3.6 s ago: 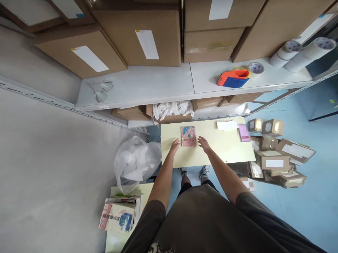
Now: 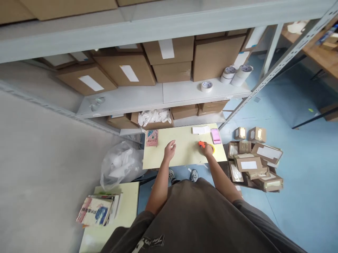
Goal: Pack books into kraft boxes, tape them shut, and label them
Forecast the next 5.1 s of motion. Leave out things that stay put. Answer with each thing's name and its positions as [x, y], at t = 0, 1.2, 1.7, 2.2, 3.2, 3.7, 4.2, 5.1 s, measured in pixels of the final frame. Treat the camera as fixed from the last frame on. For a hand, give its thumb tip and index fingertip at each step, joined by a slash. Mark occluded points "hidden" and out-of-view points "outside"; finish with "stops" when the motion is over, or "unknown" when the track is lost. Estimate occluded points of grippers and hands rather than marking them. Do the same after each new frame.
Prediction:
white translucent foam sheet: hidden [109, 176] [106, 184] [102, 173] [161, 148] [167, 153] [175, 151] [166, 153]
left hand: [176, 144]/[176, 141] [127, 177]/[120, 172] [112, 184]/[115, 180] [108, 175]/[105, 173] [149, 148]/[150, 144] [154, 150]/[155, 147] [164, 154]/[164, 150] [155, 150]/[154, 145]
right hand: [201, 146]/[202, 144] [126, 169]/[121, 164] [119, 184]/[114, 179] [115, 160]/[118, 159] [182, 143]/[183, 146] [185, 153]/[187, 155] [190, 149]/[191, 152] [172, 146]/[174, 142]

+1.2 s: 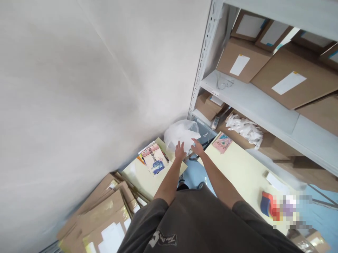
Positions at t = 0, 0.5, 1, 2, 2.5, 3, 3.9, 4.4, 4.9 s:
small pink book: [222, 143] [222, 143] [222, 143] [222, 143] [222, 143] [222, 143] [222, 143] [222, 140] [215, 136]
white translucent foam sheet: [185, 143] [180, 146] [204, 146] [253, 170] [239, 171] [239, 174] [241, 172] stops
left hand: [188, 152]/[184, 143] [177, 148]/[179, 146] [188, 143]/[183, 137] [231, 153]/[231, 150] [223, 154]/[224, 152] [223, 163]/[226, 160] [225, 155]/[223, 149] [214, 140]/[211, 135] [210, 137]/[209, 136]
right hand: [192, 146]/[190, 139] [180, 152]/[178, 144] [213, 142]/[211, 142] [267, 181]/[261, 183] [249, 186]/[246, 188] [248, 183]/[244, 185] [243, 168]/[243, 164] unknown

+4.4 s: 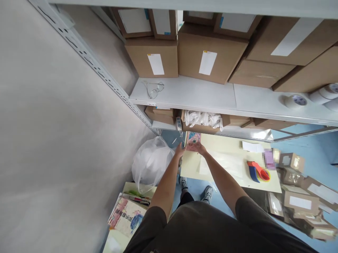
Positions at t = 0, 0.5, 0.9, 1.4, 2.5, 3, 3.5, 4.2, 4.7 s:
small pink book: [194, 140] [186, 140] [206, 154] [209, 160] [227, 160] [223, 164] [222, 164] [226, 165] [222, 164]
white translucent foam sheet: [222, 164] [222, 164] [222, 164] [230, 167] [235, 164] [229, 165] [225, 166] [228, 165] [223, 164]
left hand: [187, 146]/[182, 141] [181, 146]/[180, 144] [199, 162]/[199, 159] [200, 166]/[196, 161] [235, 179]/[234, 172] [233, 184]/[234, 176] [216, 168]/[214, 165] [233, 176]/[230, 168] [214, 158]/[213, 159]

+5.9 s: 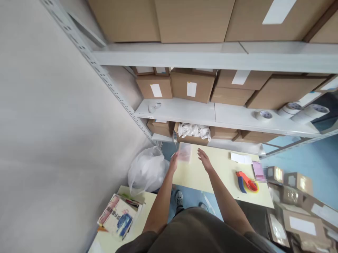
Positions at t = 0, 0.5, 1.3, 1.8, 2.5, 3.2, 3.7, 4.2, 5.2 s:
kraft box with white labels: hidden outside outside outside outside [213, 187] [215, 155] [211, 169] [222, 168]
right hand: [198, 153]/[197, 148] [184, 187]/[179, 176] outside outside outside [231, 187]/[224, 172] [234, 170]/[232, 158] [222, 180]/[221, 172] [230, 175]/[228, 168]

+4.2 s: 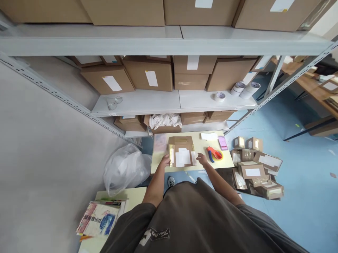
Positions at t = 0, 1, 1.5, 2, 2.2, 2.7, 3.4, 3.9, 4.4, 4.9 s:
kraft box with white labels: [182, 153] [187, 149] [188, 150] [187, 152] [186, 152] [186, 152] [184, 157] [187, 153] [194, 151] [195, 151]
left hand: [174, 159]/[171, 154] [175, 144]/[172, 139] [178, 154]/[176, 149] [176, 152]/[175, 149] [176, 151]/[170, 141] [176, 149]/[178, 145] [176, 152]/[175, 148] [177, 148]/[177, 147] [179, 149]/[179, 150] [180, 149]/[179, 149]
right hand: [194, 159]/[193, 153] [198, 153]/[197, 147] [198, 148]/[196, 145] [198, 145]/[196, 144] [195, 152]/[198, 145] [195, 153]/[197, 145] [195, 159]/[196, 151] [198, 154]/[200, 146] [218, 153]/[217, 149] [210, 155]/[211, 153]

